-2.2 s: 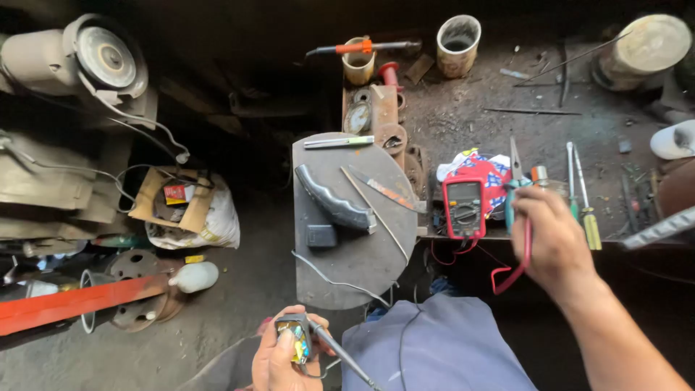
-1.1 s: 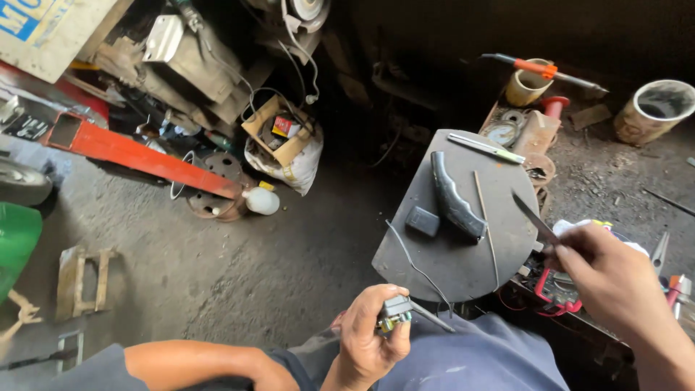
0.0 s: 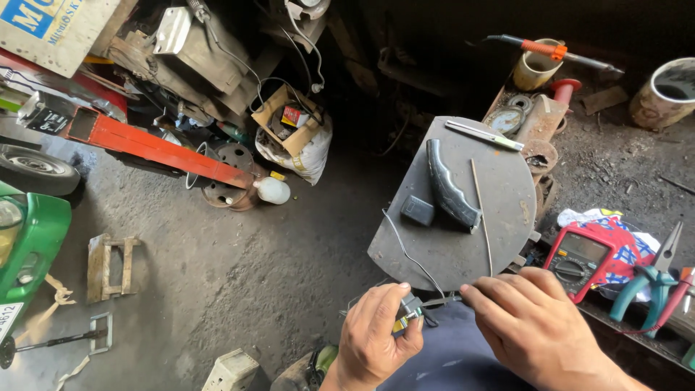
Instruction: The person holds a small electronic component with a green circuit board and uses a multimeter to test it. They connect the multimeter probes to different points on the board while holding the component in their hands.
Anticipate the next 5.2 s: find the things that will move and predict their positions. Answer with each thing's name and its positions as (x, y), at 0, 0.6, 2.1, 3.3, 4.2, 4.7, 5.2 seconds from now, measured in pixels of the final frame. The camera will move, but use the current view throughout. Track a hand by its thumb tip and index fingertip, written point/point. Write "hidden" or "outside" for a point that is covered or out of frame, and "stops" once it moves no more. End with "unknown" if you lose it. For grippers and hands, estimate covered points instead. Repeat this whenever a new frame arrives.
small black adapter with circuit board: (406, 312) (413, 312) (423, 315) (421, 319) (427, 331) (427, 327) (429, 326)
thin rusty metal blade: (450, 299) (441, 306) (451, 310) (480, 300) (454, 325) (452, 328) (454, 320)
black multimeter probe: (429, 318) (436, 320) (449, 320) (444, 323) (457, 339) (459, 337) (458, 333)
left hand: (418, 317)/(405, 287) (423, 321)/(411, 289) (435, 325)/(424, 292) (432, 325)/(422, 295) (437, 339)/(429, 306) (437, 335)/(429, 302) (440, 331)/(433, 300)
right hand: (476, 304)/(462, 292) (470, 323)/(447, 304) (467, 328)/(456, 314) (502, 316)/(490, 298) (468, 338)/(465, 323) (472, 342)/(462, 325) (473, 331)/(463, 318)

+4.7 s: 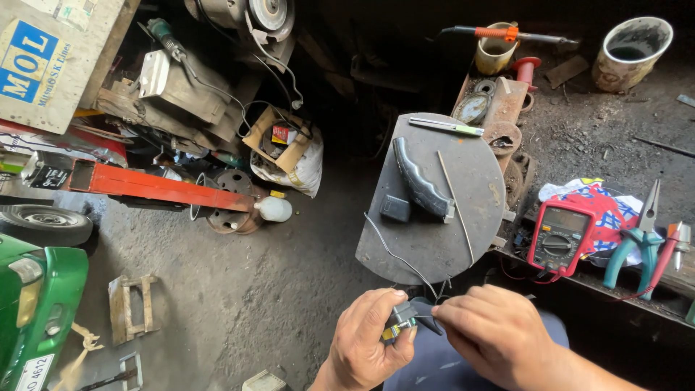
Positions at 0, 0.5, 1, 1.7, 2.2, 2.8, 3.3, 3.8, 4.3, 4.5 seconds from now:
small black adapter with circuit board: (400, 319) (401, 318) (401, 312) (399, 300) (389, 263) (400, 273) (407, 284) (405, 280) (411, 274) (414, 275)
thin rusty metal blade: (429, 317) (430, 310) (429, 307) (428, 294) (426, 281) (424, 262) (501, 253) (533, 280) (520, 288) (523, 294)
black multimeter probe: (431, 325) (429, 321) (431, 316) (431, 306) (425, 268) (438, 279) (440, 282) (440, 280) (447, 282) (450, 284)
left hand: (410, 326)/(399, 295) (413, 322)/(402, 293) (412, 318)/(400, 289) (409, 306)/(399, 276) (400, 268)/(386, 238) (413, 280)/(394, 248) (420, 289)/(403, 259) (417, 285)/(403, 255) (423, 285)/(413, 254) (428, 287)/(414, 255)
right hand: (445, 328)/(434, 312) (445, 318)/(436, 306) (444, 318)/(436, 304) (444, 305)/(433, 285) (438, 258)/(417, 241) (446, 273)/(429, 251) (502, 252)/(489, 219) (486, 280)/(463, 252) (462, 291)/(458, 280) (466, 292)/(459, 281)

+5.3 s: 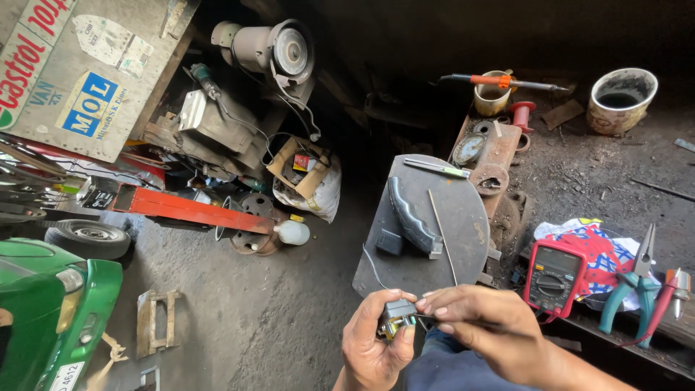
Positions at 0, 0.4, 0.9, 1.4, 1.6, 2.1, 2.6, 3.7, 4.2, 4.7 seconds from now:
small black adapter with circuit board: (399, 316) (398, 315) (398, 322) (396, 321) (394, 318) (398, 330) (405, 325) (411, 337) stops
thin rusty metal blade: (483, 326) (486, 332) (478, 324) (471, 324) (470, 328) (470, 317) (488, 327) (486, 332) (484, 331) (491, 331)
left hand: (408, 327)/(399, 296) (409, 326)/(399, 294) (410, 333)/(399, 299) (408, 330)/(399, 299) (403, 328)/(395, 296) (409, 340)/(399, 308) (415, 331)/(401, 304) (420, 343)/(411, 312) (419, 342)/(411, 313) (416, 336)/(409, 310)
right hand: (445, 330)/(435, 321) (447, 330)/(436, 322) (446, 334)/(437, 329) (445, 329)/(436, 322) (441, 336)/(432, 326) (447, 335)/(440, 326) (454, 336)/(447, 327) (446, 342)/(439, 335) stops

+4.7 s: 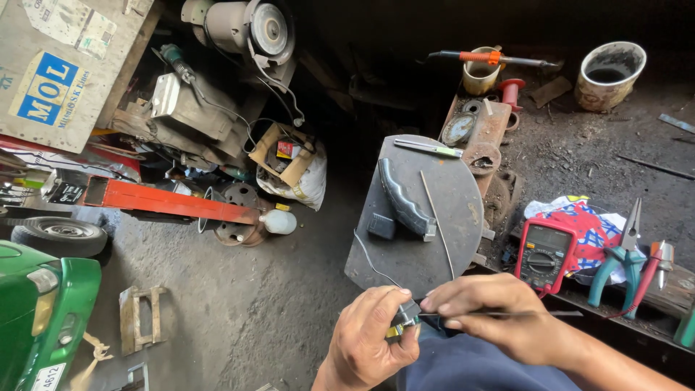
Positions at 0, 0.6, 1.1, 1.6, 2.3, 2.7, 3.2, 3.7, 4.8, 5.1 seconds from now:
small black adapter with circuit board: (404, 318) (402, 309) (402, 303) (404, 284) (397, 282) (386, 283) (369, 301) (371, 313) (381, 300) (380, 298)
thin rusty metal blade: (500, 314) (497, 310) (565, 309) (680, 302) hidden hidden (664, 313) stops
red multimeter probe: (645, 279) (645, 279) (645, 279) (645, 279) (650, 268) (666, 261) (550, 294) (444, 319) (441, 301) (454, 306)
black multimeter probe: (432, 324) (430, 319) (429, 306) (434, 295) (429, 295) (416, 294) (401, 312) (403, 325) (413, 313) (414, 310)
left hand: (413, 321)/(404, 294) (412, 313)/(400, 285) (412, 309)/(402, 281) (413, 288)/(406, 262) (406, 287)/(403, 261) (397, 289)/(390, 263) (379, 309)/(373, 283) (380, 321)/(373, 291) (389, 308)/(381, 280) (389, 305)/(382, 279)
right hand: (448, 326)/(439, 320) (450, 321)/(442, 314) (501, 302)/(499, 301) (657, 324)/(679, 309) (629, 295)/(661, 287) (637, 290)/(642, 270) (527, 326)/(547, 309) (458, 331)/(447, 316) (448, 314)/(436, 305) (459, 319)/(449, 304)

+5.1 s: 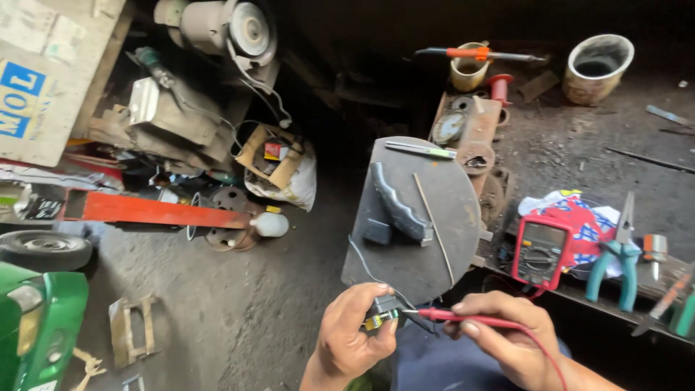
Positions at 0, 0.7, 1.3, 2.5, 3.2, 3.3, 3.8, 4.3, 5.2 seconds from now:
small black adapter with circuit board: (383, 311) (390, 316) (389, 305) (372, 301) (371, 280) (371, 282) (355, 275) (363, 276) (343, 263)
red multimeter probe: (462, 318) (454, 329) (436, 330) (433, 354) (397, 326) (393, 327) (373, 296) (374, 299) (347, 324)
left hand: (393, 318)/(384, 291) (398, 322)/(387, 292) (388, 303)/(391, 273) (342, 299)/(369, 271) (366, 306)/(352, 263) (364, 308)/(343, 254) (336, 269)/(357, 247) (348, 272)/(373, 254) (335, 252)/(352, 242)
right hand: (465, 327)/(454, 312) (442, 331)/(423, 318) (417, 319)/(410, 312) (412, 327)/(424, 311) (383, 300)/(384, 287) (383, 301)/(384, 289) (368, 276)/(372, 261) (373, 278)/(373, 265) (378, 319)/(362, 283)

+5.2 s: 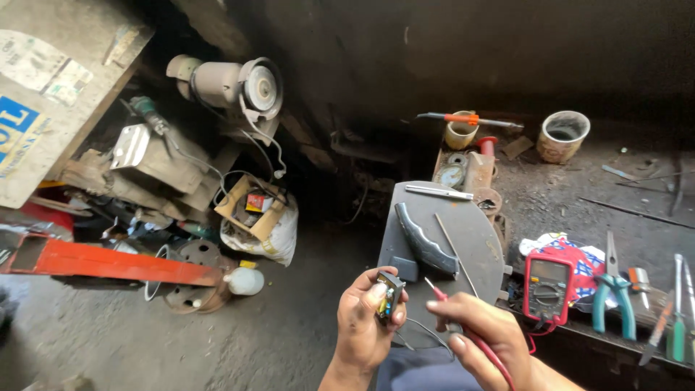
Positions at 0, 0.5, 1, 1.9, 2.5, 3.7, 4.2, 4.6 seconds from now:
small black adapter with circuit board: (389, 296) (393, 308) (406, 314) (388, 320) (405, 329) (409, 332) (411, 334) (429, 332)
red multimeter probe: (467, 329) (468, 340) (461, 340) (429, 337) (437, 334) (441, 333) (444, 337) (446, 319)
black multimeter probe: hidden hidden hidden (440, 330) (437, 330) (442, 330) (443, 331) (465, 348)
left hand: (382, 284)/(395, 275) (383, 302)/(408, 291) (396, 311)/(416, 294) (395, 322)/(394, 303) (414, 334)/(400, 308) (420, 337)/(407, 310) (420, 338)/(410, 313) (445, 341)/(423, 312)
right hand: (455, 342)/(428, 308) (458, 347)/(447, 318) (448, 352)/(444, 322) (462, 354)/(451, 323) (461, 347)/(445, 325) (468, 347)/(449, 326) (468, 347)/(449, 332) (450, 349)/(451, 334)

